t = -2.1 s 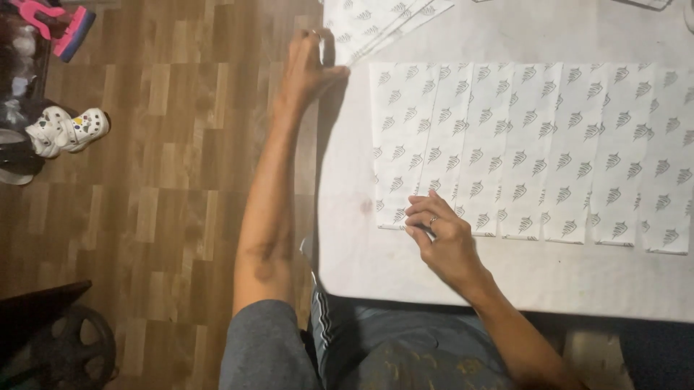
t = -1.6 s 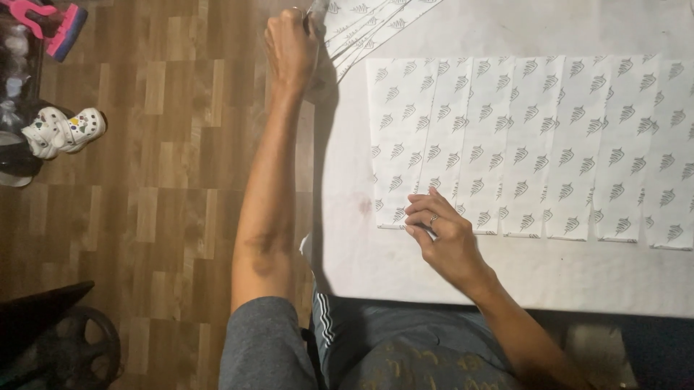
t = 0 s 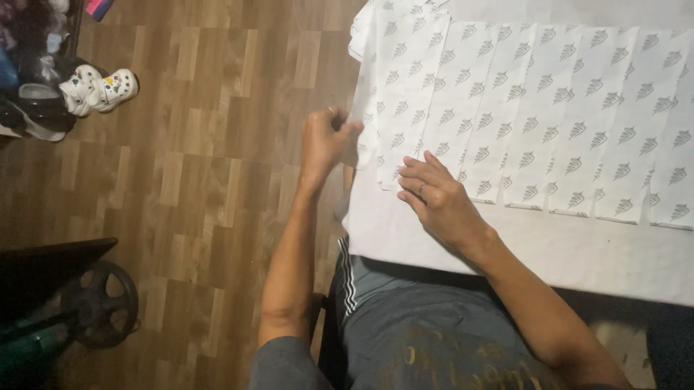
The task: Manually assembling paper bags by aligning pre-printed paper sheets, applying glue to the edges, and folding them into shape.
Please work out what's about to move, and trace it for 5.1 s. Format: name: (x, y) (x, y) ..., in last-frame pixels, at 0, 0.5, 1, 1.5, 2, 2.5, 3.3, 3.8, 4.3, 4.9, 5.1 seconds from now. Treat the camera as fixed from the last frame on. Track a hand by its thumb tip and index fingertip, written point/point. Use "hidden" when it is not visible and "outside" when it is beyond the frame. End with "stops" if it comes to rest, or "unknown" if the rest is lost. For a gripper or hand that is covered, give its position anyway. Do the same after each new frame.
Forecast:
white leaf-print paper bag: (369, 81) (403, 13) outside outside stops
right hand: (396, 193)/(399, 182) (397, 195)/(400, 184) (408, 190)/(406, 191) (400, 193)/(399, 180) (395, 194)/(400, 189) (395, 185)/(404, 188) (507, 206)/(516, 184) outside outside outside outside

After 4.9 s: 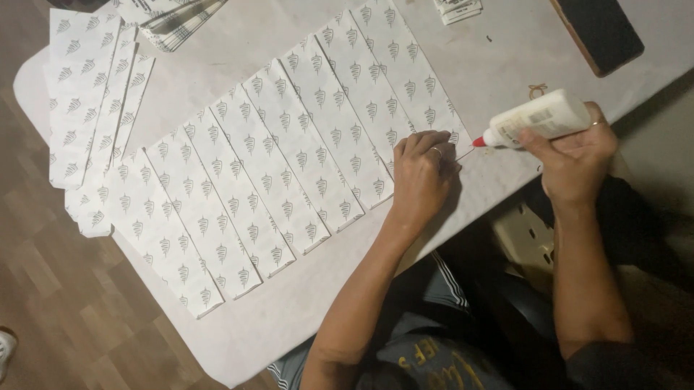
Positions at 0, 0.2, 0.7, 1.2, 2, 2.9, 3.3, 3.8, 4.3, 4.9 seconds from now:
white glue bottle with red tip: (538, 119) (522, 130) (535, 120) (544, 119) (541, 123) (490, 149) (477, 154) (457, 164) (464, 162) (418, 185)
left hand: (453, 165)/(450, 160) (455, 166)/(452, 158) (454, 165)/(451, 161) (461, 166)/(452, 159) (432, 167)/(451, 146) (415, 183)/(414, 170) (418, 184)/(415, 173) (404, 176)/(410, 171) (378, 193)/(373, 190) (386, 208)/(375, 199)
right hand: (518, 129)/(552, 110) (506, 141)/(533, 122) (518, 129)/(548, 111) (529, 126)/(563, 106) (522, 131)/(554, 113) (476, 156)/(502, 141) (466, 159)/(486, 142) (448, 170)/(467, 153) (461, 166)/(480, 146) (423, 186)/(436, 165)

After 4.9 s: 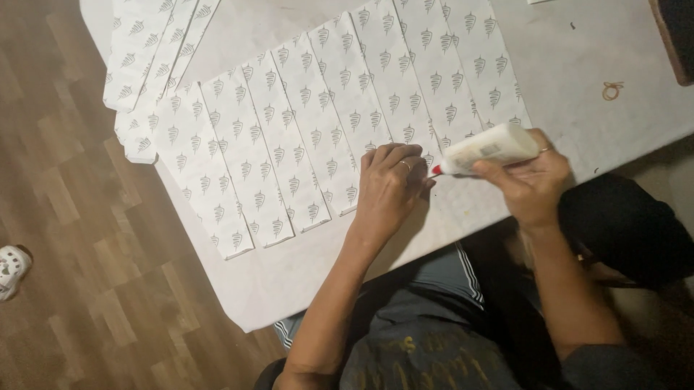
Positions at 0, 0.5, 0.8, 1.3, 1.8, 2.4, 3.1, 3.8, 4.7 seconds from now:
white glue bottle with red tip: (487, 149) (472, 158) (528, 144) (449, 165) (469, 160) (473, 159) (378, 190) (386, 188) (331, 209)
left hand: (430, 180)/(422, 168) (405, 176)/(419, 170) (402, 170)/(409, 157) (385, 203)/(383, 179) (385, 189)/(383, 178) (370, 185)/(371, 194) (352, 219)/(347, 208) (341, 205)/(347, 203) (315, 243)/(308, 223)
right hand: (476, 162)/(494, 142) (459, 172)/(480, 152) (514, 153)/(543, 137) (434, 180)/(458, 161) (458, 172)/(480, 149) (463, 168)/(481, 146) (367, 208)/(383, 185) (374, 207)/(392, 184) (322, 229)/(333, 206)

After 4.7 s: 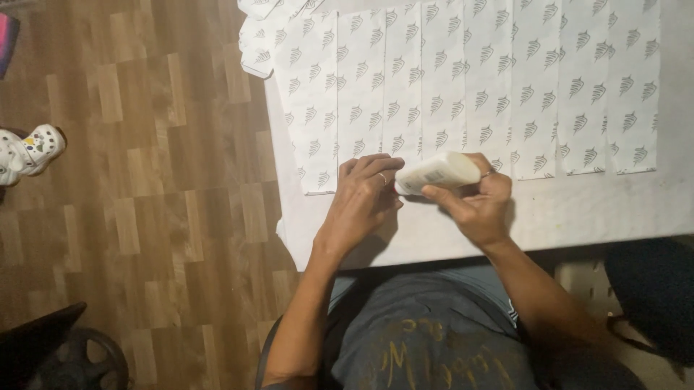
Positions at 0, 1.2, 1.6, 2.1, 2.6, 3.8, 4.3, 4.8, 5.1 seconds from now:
white glue bottle with red tip: (437, 174) (449, 170) (392, 175) (417, 173) (437, 168) (367, 166) (365, 171) outside outside
left hand: (399, 205)/(401, 183) (348, 185)/(358, 184) (358, 207)/(357, 187) (358, 193)/(357, 184) (349, 186)/(358, 182) (315, 191)/(312, 177) (300, 184)/(314, 180) (438, 166)/(450, 149) (625, 174)/(652, 159)
right hand: (420, 192)/(441, 172) (432, 185)/(455, 166) (374, 195)/(389, 171) (403, 188)/(419, 166) (423, 182)/(441, 163) (348, 184)/(361, 161) (355, 188)/(368, 165) outside outside

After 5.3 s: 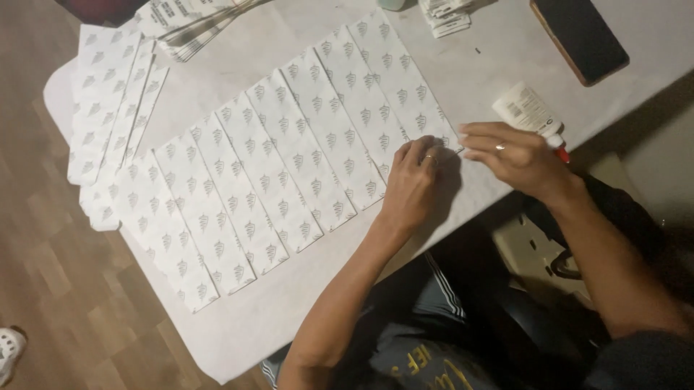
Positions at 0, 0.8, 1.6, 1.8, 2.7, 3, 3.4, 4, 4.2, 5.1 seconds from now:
left hand: (444, 167)/(445, 150) (429, 161)/(431, 156) (420, 155)/(420, 146) (415, 159)/(417, 145) (419, 172)/(417, 147) (421, 166)/(416, 147) (421, 164)/(420, 148) (406, 177)/(403, 162) (387, 188)/(394, 177) (387, 180)/(387, 180)
right hand: (470, 157)/(463, 142) (448, 145)/(448, 142) (436, 149)/(445, 129) (443, 138)/(447, 128) (443, 137)/(446, 131) (423, 144)/(438, 125) (436, 136)/(447, 117) (437, 132)/(440, 123) (405, 171)/(403, 162) (404, 164)/(409, 162)

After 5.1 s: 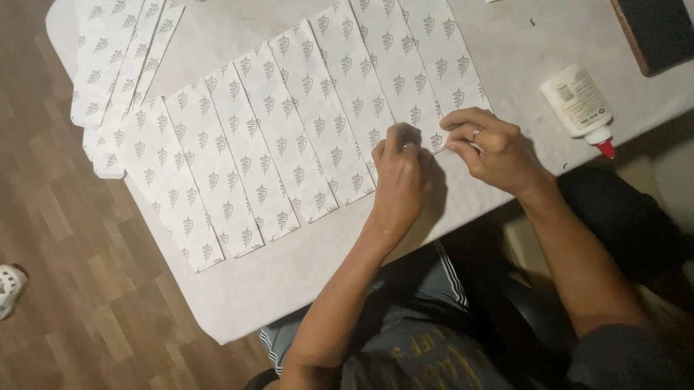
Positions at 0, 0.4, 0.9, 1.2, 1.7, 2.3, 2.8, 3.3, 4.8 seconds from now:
left hand: (421, 157)/(421, 157) (414, 155)/(416, 148) (421, 158)/(421, 149) (400, 173)/(413, 158) (387, 181)/(383, 181) (384, 176)/(377, 166) (397, 172)/(383, 168) (359, 190)/(361, 184) (348, 191)/(336, 182)
right hand: (444, 142)/(450, 140) (441, 145)/(447, 132) (445, 138)/(446, 130) (451, 134)/(444, 128) (406, 172)/(407, 168) (406, 164)/(411, 160) (404, 161)/(401, 152) (390, 174)/(381, 166) (361, 179)/(361, 174)

